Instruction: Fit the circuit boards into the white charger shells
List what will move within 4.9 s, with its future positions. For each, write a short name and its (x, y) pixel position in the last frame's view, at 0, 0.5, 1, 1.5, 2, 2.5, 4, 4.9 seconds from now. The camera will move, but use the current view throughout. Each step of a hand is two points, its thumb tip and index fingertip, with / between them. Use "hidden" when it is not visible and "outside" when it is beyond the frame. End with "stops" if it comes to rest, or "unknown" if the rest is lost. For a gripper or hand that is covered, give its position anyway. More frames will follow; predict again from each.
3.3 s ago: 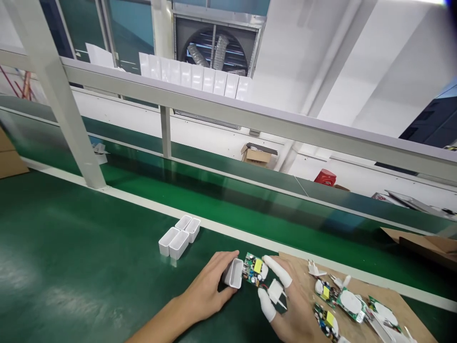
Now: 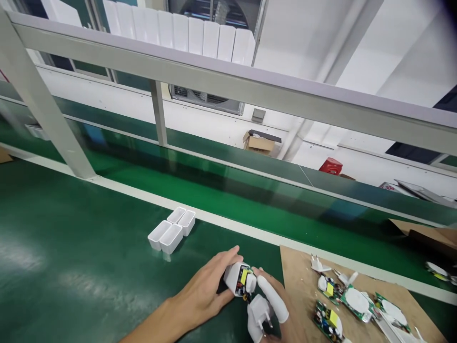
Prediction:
white charger shell: (233, 278) (233, 275) (233, 274) (234, 276) (234, 276) (238, 280) (246, 271) (247, 288)
circuit board with plug cap: (246, 282) (246, 280) (246, 278) (246, 278) (246, 279) (242, 282) (245, 265) (250, 274)
left hand: (231, 286)/(237, 248) (228, 283)/(239, 248) (229, 283)/(239, 249) (229, 285)/(238, 249) (229, 285)/(239, 249) (230, 297)/(240, 252) (230, 264)/(235, 257) (245, 302)/(245, 262)
right hand: (256, 304)/(259, 274) (260, 305)/(260, 273) (257, 305)/(260, 273) (261, 307)/(259, 272) (260, 309)/(258, 274) (249, 308)/(253, 269) (249, 289)/(237, 267) (256, 277)/(247, 267)

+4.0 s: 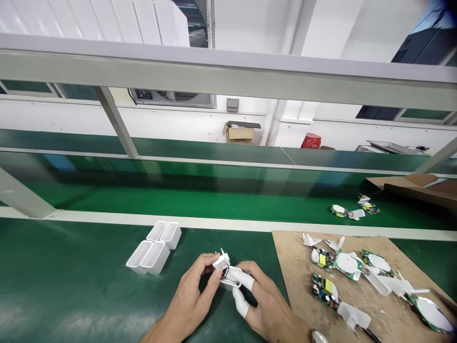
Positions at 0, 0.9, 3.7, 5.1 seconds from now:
white charger shell: (228, 277) (236, 281) (259, 243) (259, 243)
circuit board with plug cap: (226, 271) (237, 268) (260, 235) (260, 235)
white charger shell: (154, 257) (154, 257) hidden (214, 284)
circuit board with plug cap: (338, 211) (338, 211) (247, 329) (214, 298)
left hand: (218, 269)/(223, 260) (237, 305)/(229, 265) outside/(221, 341) (214, 293)/(219, 255)
right hand: (242, 288)/(225, 271) (245, 276)/(236, 267) (233, 294)/(231, 273) (247, 304)/(238, 274)

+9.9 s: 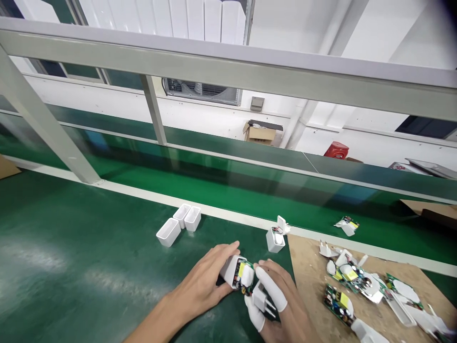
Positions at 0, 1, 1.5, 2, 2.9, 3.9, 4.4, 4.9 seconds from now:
white charger shell: (231, 271) (239, 272) (231, 270) (237, 268) (244, 263) (235, 251) (263, 235) (263, 237)
circuit board with plug cap: (244, 275) (247, 273) (232, 261) (240, 261) (241, 258) (236, 249) (265, 229) (265, 231)
circuit board with plug cap: (348, 225) (348, 225) (348, 225) (348, 225) (348, 225) (348, 225) (348, 225) (302, 206)
left hand: (233, 279)/(239, 245) (233, 287)/(238, 245) (226, 255)/(238, 245) (242, 295)/(226, 232) (233, 269)/(232, 238) (233, 257)/(225, 226) (249, 232)/(255, 212) (260, 198)/(257, 190)
right hand: (262, 296)/(257, 270) (251, 295)/(257, 259) (243, 280)/(231, 262) (251, 279)/(239, 266) (252, 276)/(240, 258) (280, 253)/(283, 236) (282, 252)/(286, 234) (261, 255)/(255, 249)

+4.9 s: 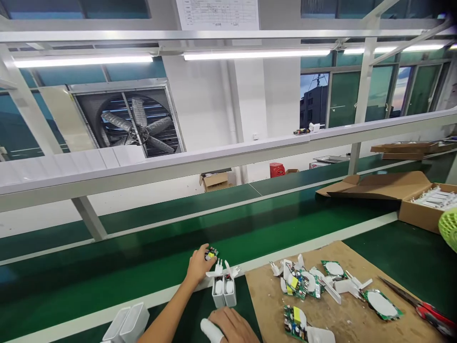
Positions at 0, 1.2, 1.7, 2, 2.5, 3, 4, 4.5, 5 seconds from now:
white charger shell: (135, 323) outside outside outside outside outside outside outside outside
circuit board with plug cap: (211, 254) outside outside outside outside outside outside outside outside
left hand: (214, 253)/(210, 245) outside/(173, 326) outside/(181, 323) outside/(187, 326) outside/(190, 326) outside/(189, 329) outside/(191, 330) outside/(194, 333) outside/(190, 327)
right hand: (218, 325)/(207, 322) outside/(200, 341) outside/(205, 323) outside/(195, 339) outside/(193, 340) outside/(190, 338) outside/(192, 336) outside/(199, 334) outside

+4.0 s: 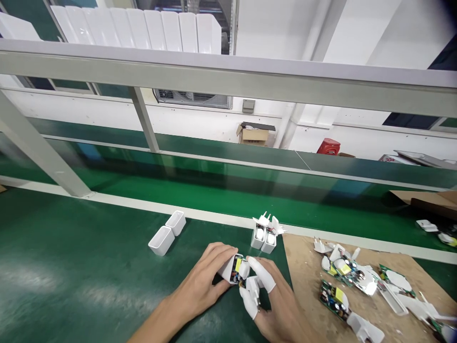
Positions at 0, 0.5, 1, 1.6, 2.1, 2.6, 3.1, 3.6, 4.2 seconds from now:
white charger shell: (228, 269) (233, 272) (230, 273) (235, 267) (236, 267) (236, 270) (238, 272) (238, 273) (244, 233)
circuit board with plug cap: (240, 270) (235, 263) (232, 264) (232, 268) (232, 265) (238, 263) (243, 258) (240, 258) (245, 226)
left hand: (233, 277)/(240, 253) (229, 283)/(237, 254) (230, 283)/(234, 248) (237, 286)/(227, 234) (226, 262)/(222, 230) (223, 262)/(225, 235) (236, 284)/(230, 243) (236, 283)/(232, 244) (243, 239)/(238, 212)
right hand: (255, 285)/(248, 261) (246, 284)/(249, 260) (242, 285)/(230, 269) (246, 281)/(234, 272) (248, 281)/(232, 267) (248, 279)/(238, 261) (250, 267)/(239, 261) (247, 269)/(236, 264) (275, 250)/(278, 238)

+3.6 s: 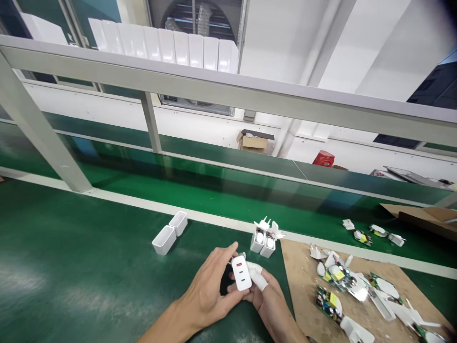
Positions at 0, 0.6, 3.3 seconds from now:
white charger shell: (241, 272) (245, 236) (243, 240)
circuit board with plug cap: (243, 259) (246, 230) (246, 233)
white charger shell: (164, 240) (164, 240) (215, 255)
circuit board with plug cap: (362, 237) (362, 237) (318, 213)
left hand: (239, 283)/(238, 244) (245, 242)/(240, 216) (208, 273)/(208, 234)
right hand: (251, 269)/(239, 265) (275, 254)/(278, 243) (318, 211)/(320, 211)

